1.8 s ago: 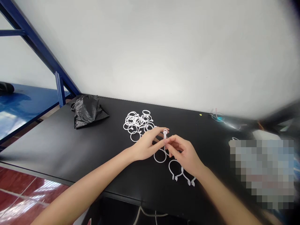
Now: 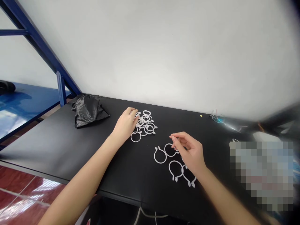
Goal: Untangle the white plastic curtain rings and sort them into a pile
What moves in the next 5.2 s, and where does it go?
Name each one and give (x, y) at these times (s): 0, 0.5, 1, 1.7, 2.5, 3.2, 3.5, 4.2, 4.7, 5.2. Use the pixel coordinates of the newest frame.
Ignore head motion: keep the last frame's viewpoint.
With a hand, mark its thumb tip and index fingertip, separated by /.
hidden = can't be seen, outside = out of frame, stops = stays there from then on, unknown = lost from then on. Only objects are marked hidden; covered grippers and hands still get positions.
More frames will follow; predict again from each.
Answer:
white plastic curtain ring: (170, 149) (170, 149) (168, 148) (164, 133) (163, 140) (144, 124) hidden hidden hidden hidden
white plastic curtain ring: (160, 156) (160, 156) (160, 156) (160, 156) (160, 156) (160, 156) (159, 156) (163, 152) (167, 145) (168, 139)
left hand: (137, 116)/(139, 112) (137, 117)/(138, 116) (148, 122)/(150, 119) (165, 130)/(163, 134) (166, 141)/(168, 134) (156, 126)/(147, 123) (142, 116)/(137, 114) (142, 117)/(134, 114) (162, 130)/(160, 124) (172, 145)/(171, 140)
right hand: (172, 138)/(171, 138) (172, 138)/(170, 140) (171, 143)/(170, 147) (168, 145)/(171, 136) (171, 144)/(168, 143) (169, 147)/(170, 135) (161, 154)/(159, 148) (159, 157)/(157, 150) (166, 147)/(164, 138) (172, 145)/(168, 136)

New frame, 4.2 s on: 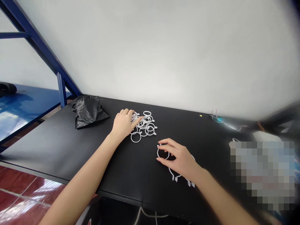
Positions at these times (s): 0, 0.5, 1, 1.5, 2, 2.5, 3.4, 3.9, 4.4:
white plastic curtain ring: (163, 152) (167, 145) (168, 140) (167, 143) (158, 130) (136, 115) hidden hidden hidden
white plastic curtain ring: (175, 170) (175, 170) (175, 170) (175, 170) (175, 170) (175, 170) (172, 155) (167, 144) hidden
left hand: (142, 117)/(135, 114) (162, 130)/(160, 125) (172, 145)/(171, 141) (172, 150)/(170, 145) (162, 135)/(162, 126) (141, 117)/(139, 112) (150, 122)/(151, 118) (171, 149)/(177, 132) (165, 143)/(171, 137)
right hand: (159, 157)/(157, 150) (166, 148)/(164, 138) (172, 145)/(168, 136) (171, 143)/(168, 144) (176, 140)/(174, 134) (175, 141)/(172, 138) (171, 149)/(174, 153) (167, 142)/(167, 145) (167, 146)/(165, 144)

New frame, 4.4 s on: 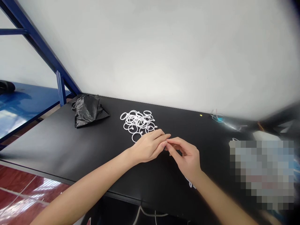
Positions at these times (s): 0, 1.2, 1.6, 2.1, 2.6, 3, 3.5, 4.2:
white plastic curtain ring: hidden hidden (190, 160) (181, 146) (167, 137) (162, 140) (163, 138) (142, 120)
white plastic curtain ring: (189, 176) (189, 176) (189, 176) (183, 159) (166, 151) stops
left hand: (165, 143)/(172, 136) (142, 113)/(141, 112) (142, 116)/(142, 113) (143, 115)/(147, 113) (163, 140)/(170, 134) (170, 145)/(170, 140) (167, 140)/(171, 133) (152, 124)/(145, 118)
right hand: (167, 145)/(165, 143) (173, 140)/(171, 139) (186, 160)/(191, 158) (179, 155)/(183, 156) (169, 144)/(168, 146) (169, 145)/(167, 144) (169, 142)/(168, 143) (169, 141)/(168, 139)

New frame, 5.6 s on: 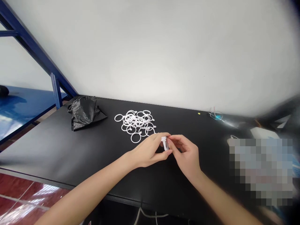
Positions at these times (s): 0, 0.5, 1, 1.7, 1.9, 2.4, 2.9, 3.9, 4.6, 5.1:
white plastic curtain ring: (165, 143) (164, 142) (164, 138) (164, 144) (163, 144) (162, 145) (161, 145) (162, 137) (128, 110) hidden
left hand: (171, 151)/(171, 141) (162, 139)/(158, 145) (161, 142)/(169, 133) (169, 149)/(173, 131) (170, 150)/(171, 140) (168, 147)/(169, 147) (168, 147)/(168, 150) (163, 139)/(169, 132) (131, 110)/(129, 105) (132, 111)/(131, 109)
right hand: (168, 141)/(168, 140) (167, 145)/(166, 140) (165, 146)/(165, 144) (169, 143)/(167, 142) (170, 142)/(169, 142) (172, 142)/(172, 146) (172, 142)/(173, 147) (171, 137)/(169, 140) (176, 130)/(176, 133) (152, 135)/(158, 115)

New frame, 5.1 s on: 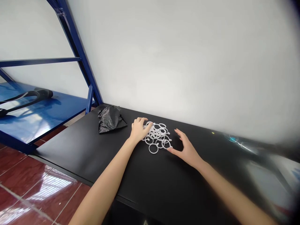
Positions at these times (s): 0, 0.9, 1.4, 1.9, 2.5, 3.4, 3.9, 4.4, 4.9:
pile of white curtain rings: (157, 136) (164, 141) (178, 154) (177, 155) (179, 151) (180, 150) (183, 150) (183, 150) (186, 151)
left hand: (150, 123)/(149, 121) (163, 133)/(163, 132) (176, 144)/(176, 142) (170, 134)/(172, 136) (174, 141)/(172, 136) (174, 155)/(173, 139) (165, 157)/(167, 138) (165, 148)/(168, 140) (165, 141)/(167, 141)
right hand: (169, 148)/(174, 130) (163, 146)/(163, 134) (177, 159)/(176, 145) (165, 174)/(170, 147) (180, 155)/(180, 147) (180, 157)/(180, 147) (184, 153)/(184, 145) (185, 151)/(185, 145) (186, 151)/(185, 146)

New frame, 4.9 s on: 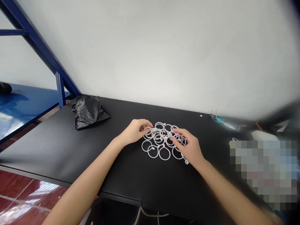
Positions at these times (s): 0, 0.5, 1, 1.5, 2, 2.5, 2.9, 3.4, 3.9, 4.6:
small bunch of white curtain rings: (148, 133) (148, 130) (145, 135) (139, 145) (139, 147) (146, 147) (151, 143) (151, 142) (148, 134) (151, 136)
left hand: (151, 129)/(153, 129) (150, 126)/(151, 128) (145, 132)/(147, 132) (142, 143)/(144, 141) (150, 147)/(146, 144) (144, 145)/(150, 147) (151, 139)/(160, 140) (149, 136)/(157, 136) (148, 130)/(153, 128) (153, 133)/(155, 131)

